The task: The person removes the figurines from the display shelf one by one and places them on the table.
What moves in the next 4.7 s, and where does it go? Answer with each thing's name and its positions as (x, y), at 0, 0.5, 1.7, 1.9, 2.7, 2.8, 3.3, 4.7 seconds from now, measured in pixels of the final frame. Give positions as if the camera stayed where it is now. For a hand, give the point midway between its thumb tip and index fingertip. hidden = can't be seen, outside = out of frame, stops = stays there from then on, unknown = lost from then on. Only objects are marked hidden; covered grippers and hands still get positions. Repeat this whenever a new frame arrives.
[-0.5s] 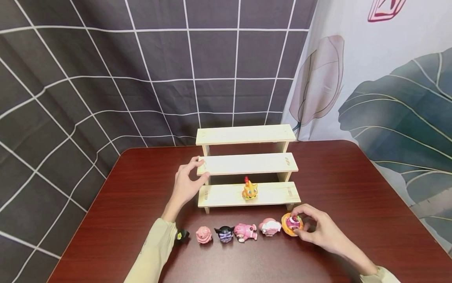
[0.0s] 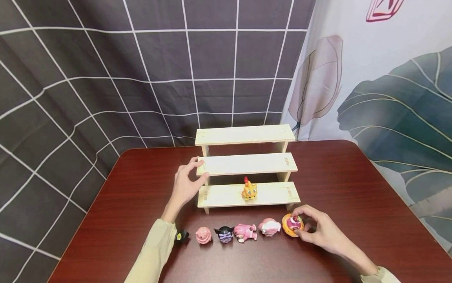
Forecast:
right hand: (297, 227) (297, 227) (304, 217) (306, 211) (270, 191) (267, 190) (256, 190) (256, 191)

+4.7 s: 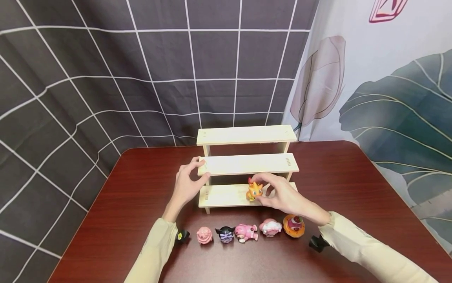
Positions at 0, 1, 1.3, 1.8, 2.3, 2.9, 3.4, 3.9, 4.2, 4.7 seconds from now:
orange cat figurine with red-tipped tail: (254, 191) (279, 195) (289, 196) (300, 198) (309, 201) (314, 207) (316, 212) (316, 219) (315, 222) hidden
right hand: (257, 192) (284, 197) (294, 198) (305, 201) (314, 205) (321, 210) (322, 215) (322, 222) (321, 224) unknown

